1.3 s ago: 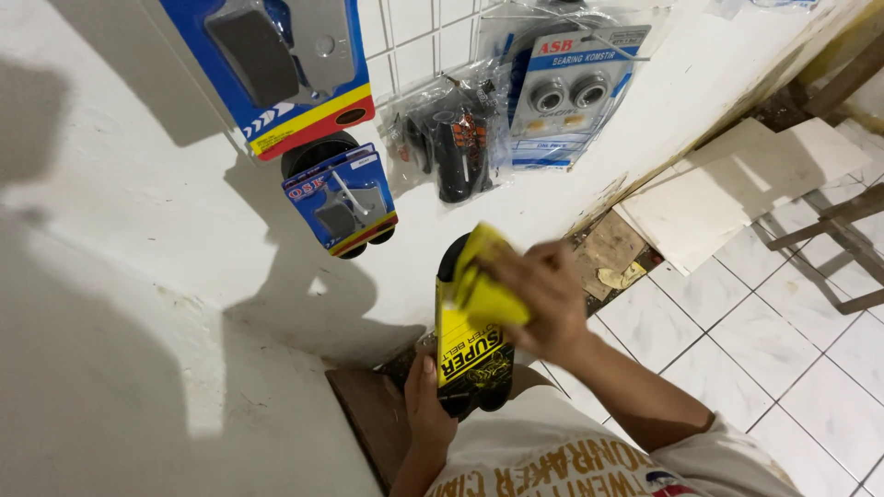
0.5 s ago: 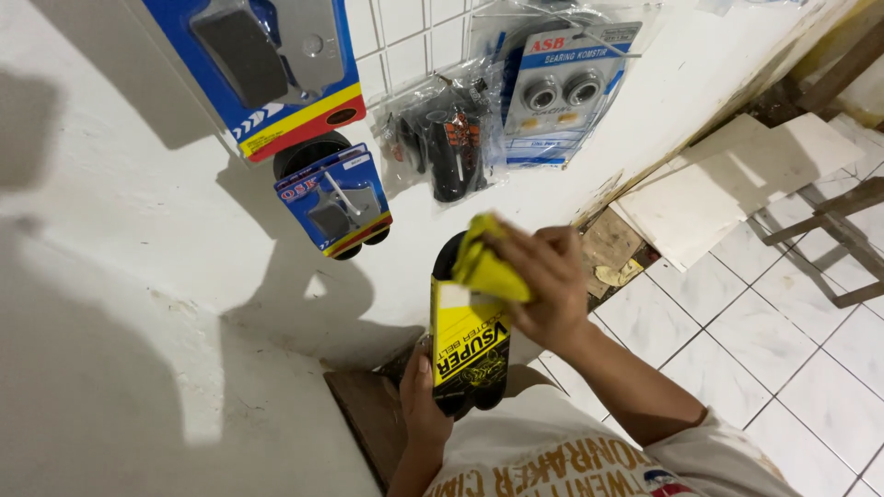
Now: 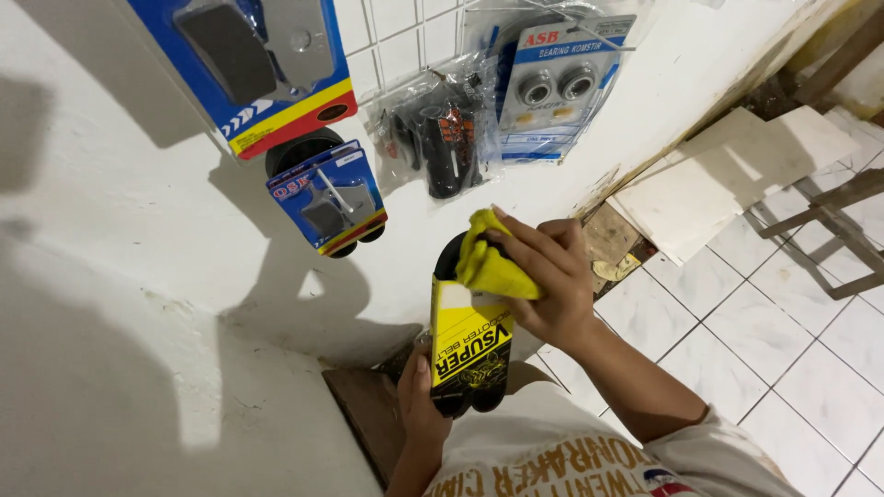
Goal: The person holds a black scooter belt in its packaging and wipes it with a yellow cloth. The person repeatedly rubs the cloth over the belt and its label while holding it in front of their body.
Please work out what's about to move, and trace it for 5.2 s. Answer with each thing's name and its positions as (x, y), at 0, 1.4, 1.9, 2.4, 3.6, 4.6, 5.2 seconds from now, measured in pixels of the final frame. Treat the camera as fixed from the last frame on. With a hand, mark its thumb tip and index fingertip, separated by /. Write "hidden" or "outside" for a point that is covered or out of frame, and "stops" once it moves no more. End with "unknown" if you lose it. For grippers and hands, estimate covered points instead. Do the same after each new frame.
scooter belt in yellow and black packaging: (470, 327) (453, 312) (449, 315) (462, 313) (463, 315) (452, 317) (458, 307)
yellow cloth: (493, 260) (458, 383) (446, 401) (448, 357) (451, 370) (477, 302) (481, 364)
left hand: (419, 360)/(441, 347) (405, 353)/(432, 333) (421, 363)/(439, 334) (408, 356)/(444, 336) (416, 368)/(449, 349) (447, 379)/(450, 332) (473, 391)/(444, 311)
right hand: (509, 283)/(496, 229) (457, 391)/(442, 377) (456, 403)/(429, 394) (464, 374)/(439, 339) (447, 392)/(441, 369) (487, 328)/(477, 289) (492, 380)/(464, 359)

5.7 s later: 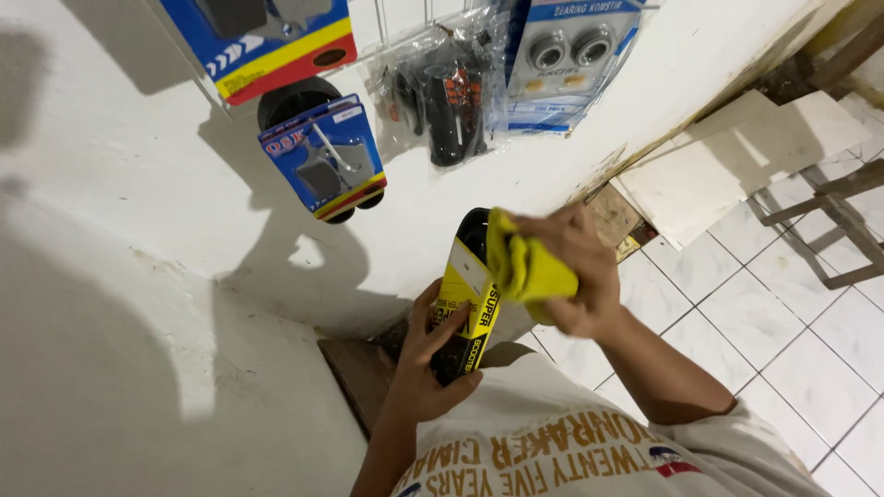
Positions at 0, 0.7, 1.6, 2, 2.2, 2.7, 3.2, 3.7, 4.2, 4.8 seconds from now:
scooter belt in yellow and black packaging: (467, 300) (492, 321) (480, 311) (477, 305) (483, 320) (491, 310) (468, 283) (469, 295) (460, 293) (457, 291)
yellow cloth: (528, 262) (545, 238) (554, 273) (511, 292) (514, 287) (513, 283) (469, 378) (502, 258) (483, 281) (461, 353)
left hand: (477, 373)/(467, 304) (483, 398)/(491, 335) (475, 385)/(473, 320) (473, 380)/(467, 309) (480, 387)/(473, 308) (498, 396)/(472, 302) (481, 341)/(463, 291) (474, 331)/(455, 289) (457, 330)/(444, 297) (428, 318)/(445, 305)
right hand: (532, 290)/(515, 248) (559, 235)/(528, 212) (559, 287)/(537, 249) (510, 323)/(498, 284) (511, 309)/(512, 266) (517, 306)/(507, 267) (471, 388)/(455, 363) (507, 283)/(505, 239) (482, 309)/(481, 264) (457, 374)/(450, 341)

